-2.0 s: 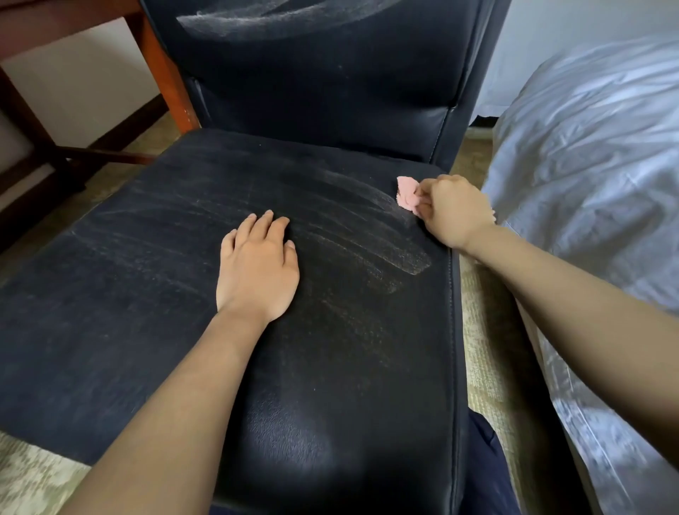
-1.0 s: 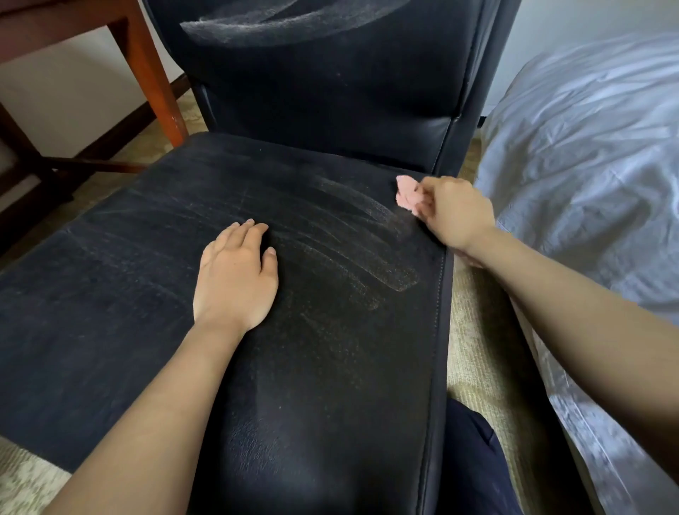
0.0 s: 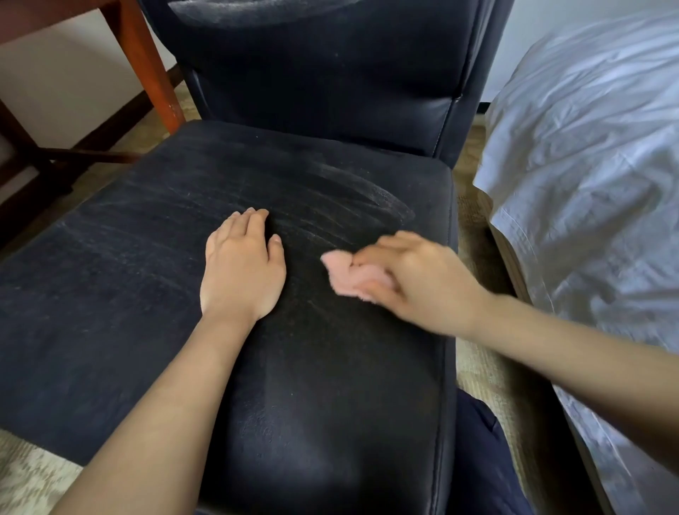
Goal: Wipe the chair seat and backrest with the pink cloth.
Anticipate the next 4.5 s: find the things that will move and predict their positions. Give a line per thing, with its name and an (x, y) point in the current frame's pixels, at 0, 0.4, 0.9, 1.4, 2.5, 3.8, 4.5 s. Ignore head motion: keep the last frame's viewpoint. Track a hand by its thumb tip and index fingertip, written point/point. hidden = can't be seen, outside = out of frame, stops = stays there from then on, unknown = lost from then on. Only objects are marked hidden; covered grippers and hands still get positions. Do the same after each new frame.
pink cloth: (351, 275) (363, 171) (335, 301) (322, 203) (339, 278) (293, 197) (361, 309)
black leather swivel chair: (302, 186) (293, 185) (294, 182) (287, 178) (291, 184) (258, 180) (287, 181)
right hand: (362, 275)/(352, 257) (376, 171)/(376, 165) (357, 302)/(328, 286) (325, 199)/(324, 202) (353, 272)/(350, 279) (309, 195)/(302, 196) (377, 308)/(376, 304)

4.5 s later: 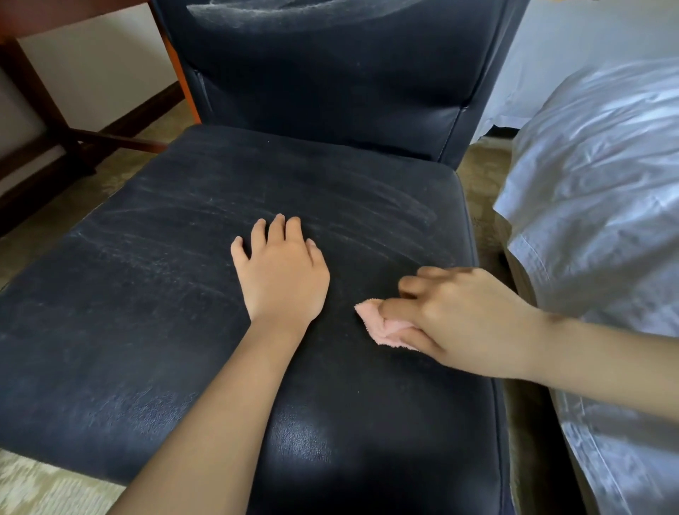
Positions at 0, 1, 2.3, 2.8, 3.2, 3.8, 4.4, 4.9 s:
pink cloth: (382, 326) (392, 214) (408, 210) (410, 338) (410, 259) (360, 176) (404, 304) (380, 205)
black leather swivel chair: (318, 189) (316, 190) (320, 196) (340, 201) (349, 207) (333, 199) (356, 209) (347, 199)
left hand: (303, 237)/(289, 212) (307, 240)/(291, 216) (300, 241)/(287, 213) (294, 243)/(288, 212) (284, 243)/(285, 209) (284, 235)/(284, 209) (283, 244)/(283, 212) (285, 245)/(285, 212)
right hand: (400, 327)/(397, 323) (405, 212)/(396, 211) (421, 215)/(412, 208) (425, 348)/(413, 335) (424, 258)/(414, 262) (369, 176)/(358, 175) (415, 312)/(413, 313) (389, 200)/(387, 206)

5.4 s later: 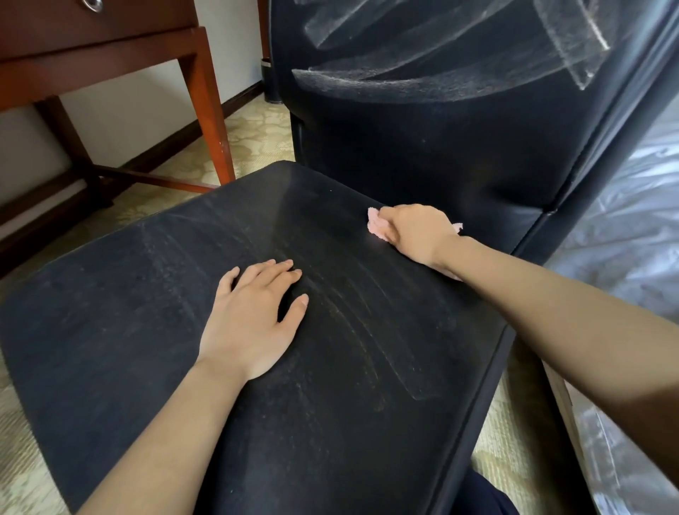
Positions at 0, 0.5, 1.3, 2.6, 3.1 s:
pink cloth: (380, 224) (348, 374) (487, 281) (510, 272) (466, 345)
black leather swivel chair: (355, 244) (366, 262) (383, 284) (392, 262) (391, 267)
left hand: (307, 294)/(303, 267) (306, 291)/(296, 263) (354, 365)/(323, 308) (367, 359)/(337, 312) (384, 347)/(352, 309)
right hand: (389, 223)/(391, 230) (359, 379)/(364, 389) (493, 283)/(494, 279) (516, 265)/(517, 274) (469, 351)/(467, 341)

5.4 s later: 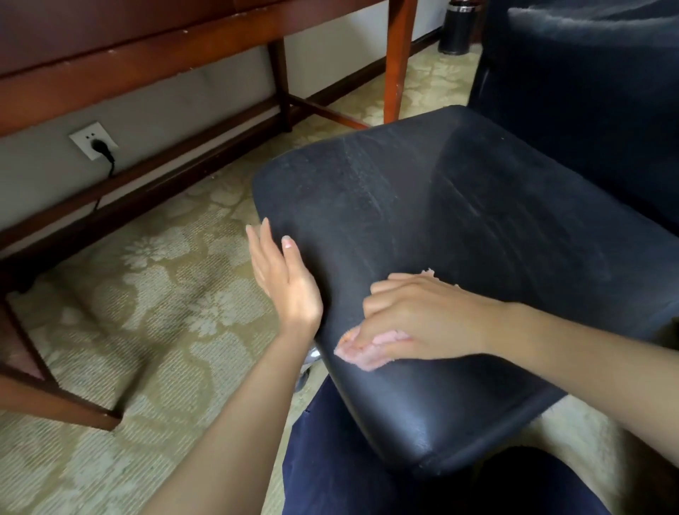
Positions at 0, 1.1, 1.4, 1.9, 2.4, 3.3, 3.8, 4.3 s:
pink cloth: (367, 349) (303, 193) (338, 249) (467, 339) (582, 303) outside hidden hidden
black leather swivel chair: (520, 207) (464, 184) (509, 195) (546, 212) (561, 203) outside stops
left hand: (285, 239)/(265, 219) (270, 240)/(261, 232) (267, 240)/(264, 234) (421, 262)/(403, 227) (561, 326)/(546, 274) outside unknown
right hand: (364, 342)/(353, 332) (298, 191)/(301, 186) (327, 250)/(328, 249) (461, 334)/(447, 334) (583, 296)/(567, 296) outside unknown

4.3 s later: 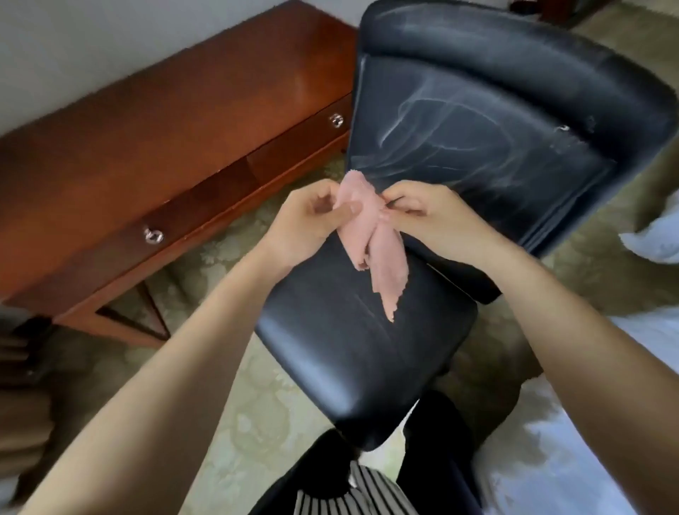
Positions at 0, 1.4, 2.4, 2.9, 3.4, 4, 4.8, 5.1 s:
pink cloth: (370, 234) (481, 312) (480, 36) (490, 48) (498, 59) (411, 25) (503, 51) (406, 37)
black leather swivel chair: (416, 255) (416, 255) (454, 195) (458, 203) (462, 210) (479, 193) (465, 195) (464, 193)
left hand: (355, 207)/(352, 212) (392, 278)/(404, 279) (656, 110)/(590, 116) unknown
right hand: (376, 215)/(371, 212) (472, 294)/(444, 267) (478, 27)/(469, 30) unknown

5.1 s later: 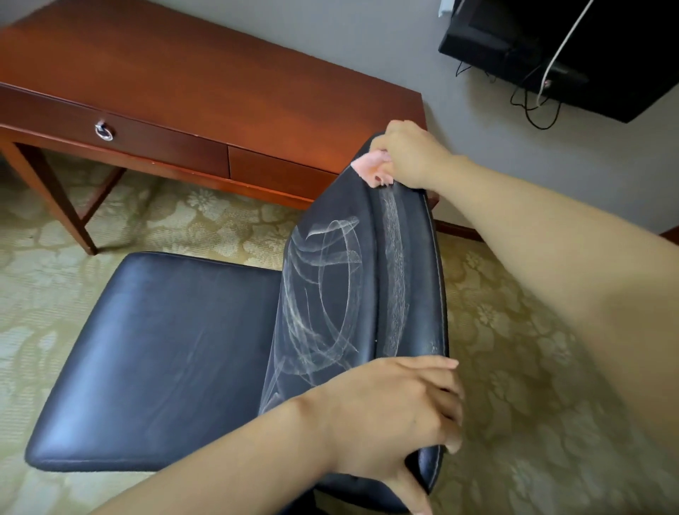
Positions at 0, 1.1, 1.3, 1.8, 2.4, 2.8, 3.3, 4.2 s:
pink cloth: (375, 168) (380, 260) (374, 226) (436, 352) (430, 181) (407, 145) (389, 278) (370, 127)
black leather swivel chair: (276, 334) (262, 370) (263, 367) (267, 367) (284, 353) (294, 347) (292, 345) (302, 342)
left hand: (420, 513)/(439, 443) (438, 501)/(451, 426) (440, 494)/(455, 420) (439, 494)/(448, 419) (456, 466)/(437, 434) (462, 424)/(441, 401) (456, 405)/(447, 395) (444, 394)/(443, 392)
right hand: (393, 159)/(382, 159) (406, 245)/(402, 256) (393, 223)/(389, 224) (420, 370)/(410, 372) (427, 184)/(419, 186) (413, 144)/(402, 147) (410, 284)/(418, 292) (383, 132)/(385, 122)

